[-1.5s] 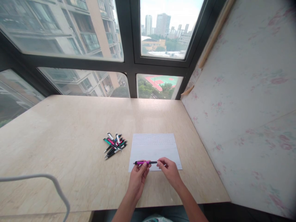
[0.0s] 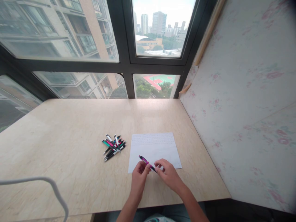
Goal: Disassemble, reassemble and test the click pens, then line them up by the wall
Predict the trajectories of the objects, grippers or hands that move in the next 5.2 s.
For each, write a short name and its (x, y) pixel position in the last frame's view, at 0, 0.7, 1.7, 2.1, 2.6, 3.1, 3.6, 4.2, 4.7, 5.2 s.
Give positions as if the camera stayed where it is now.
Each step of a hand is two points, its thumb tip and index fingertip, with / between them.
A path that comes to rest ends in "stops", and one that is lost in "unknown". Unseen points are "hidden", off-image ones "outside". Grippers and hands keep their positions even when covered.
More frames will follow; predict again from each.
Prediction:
purple click pen: (148, 163) (165, 158) (170, 150) (165, 149) (164, 150) (166, 149) (187, 148) (182, 142) stops
right hand: (156, 169)/(153, 166) (164, 163)/(171, 146) (168, 152)/(178, 142) (163, 152)/(173, 141) (162, 152)/(171, 141) (164, 150)/(165, 146) (179, 142)/(177, 144) (176, 139)/(178, 145) stops

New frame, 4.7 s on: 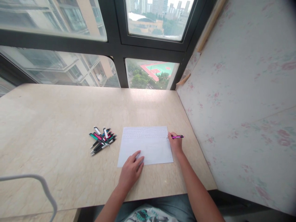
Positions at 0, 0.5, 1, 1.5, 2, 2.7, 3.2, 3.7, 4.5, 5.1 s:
purple click pen: (175, 137) (176, 137) (175, 137) (176, 137) (175, 137) (183, 137) (169, 145) (164, 148) (144, 158) (138, 158)
right hand: (170, 133)/(171, 140) (170, 133)/(171, 140) (170, 133)/(170, 140) (170, 133)/(171, 140) (170, 133)/(171, 140) (177, 131)/(174, 135) (166, 142)/(174, 134) (160, 146)/(168, 135) (147, 155)/(146, 153) (150, 157)/(147, 157)

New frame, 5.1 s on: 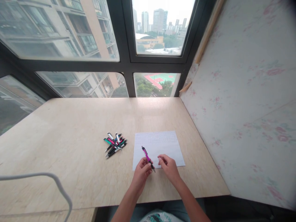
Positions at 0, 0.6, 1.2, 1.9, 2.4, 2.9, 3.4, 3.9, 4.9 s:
purple click pen: (148, 159) (156, 156) (169, 151) (193, 148) (199, 147) (204, 144) (206, 145) (207, 147) (207, 148)
right hand: (160, 159)/(157, 159) (157, 161)/(155, 159) (172, 156)/(170, 154) (195, 153)/(193, 150) (203, 153)/(201, 150) (206, 150)/(206, 150) (208, 151)/(208, 151) (210, 152)/(209, 151) (170, 154)/(169, 153)

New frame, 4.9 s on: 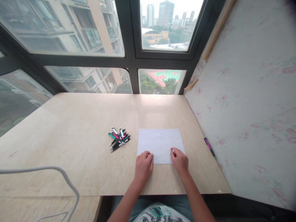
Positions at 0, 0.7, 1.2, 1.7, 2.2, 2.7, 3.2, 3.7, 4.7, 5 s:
white click pen: (122, 133) (122, 133) (122, 133) (122, 134) (134, 137) (160, 147) (154, 153) (148, 154) (149, 158) (149, 158)
black pen grip sleeve: hidden hidden hidden hidden (136, 142) (147, 150) (160, 158) (155, 157) (157, 161) (157, 161)
left hand: (152, 160)/(154, 158) (152, 160)/(155, 157) (127, 149)/(128, 148) (127, 144)/(127, 142) (138, 147)/(138, 146) (163, 163)/(165, 164) (156, 157)/(155, 161) (151, 154)/(151, 154) (154, 158)/(155, 160) (154, 159)/(155, 159)
right hand: (173, 151)/(171, 149) (173, 154)/(171, 152) (173, 153)/(171, 151) (175, 153)/(172, 151) (176, 152)/(173, 150) (161, 154)/(158, 153) (157, 160)/(157, 159) (161, 155)/(159, 162) (161, 160)/(161, 168) (160, 160)/(160, 168)

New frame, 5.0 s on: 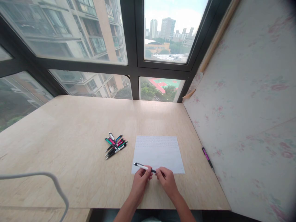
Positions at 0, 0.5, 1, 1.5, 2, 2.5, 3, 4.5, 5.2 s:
white click pen: (145, 168) (144, 170) (143, 169) (144, 167) (139, 167) (139, 168) (139, 167) stops
small metal pen tip: hidden hidden hidden (158, 168) (157, 155) (152, 147) (154, 149) stops
black pen grip sleeve: (153, 171) (153, 170) (152, 169) (153, 168) (148, 167) stops
left hand: (150, 169)/(151, 168) (150, 171)/(151, 169) (148, 169)/(149, 167) (149, 168)/(150, 166) (145, 168)/(146, 166) stops
right hand: (157, 170)/(157, 178) (157, 166)/(158, 177) (155, 171)/(154, 167) (158, 168)/(157, 169) (159, 156)/(156, 156) (154, 150)/(152, 150) (156, 151)/(153, 150) (156, 152)/(155, 152) (156, 153)/(155, 150)

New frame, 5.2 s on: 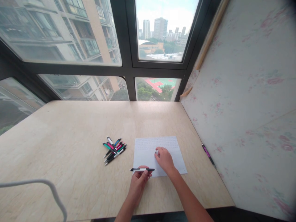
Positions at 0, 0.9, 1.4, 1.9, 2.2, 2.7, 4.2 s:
white click pen: (142, 170) (142, 170) (142, 169) (145, 169) (143, 166) (143, 167) (149, 168)
black pen grip sleeve: (151, 170) (151, 170) (151, 169) (154, 169) (161, 168) (160, 150) (158, 152)
right hand: (157, 154)/(155, 151) (158, 156)/(158, 150) (160, 158)/(161, 153) (157, 170)/(154, 170) (164, 170)/(160, 169) (159, 152)/(160, 155) (160, 167)/(159, 178)

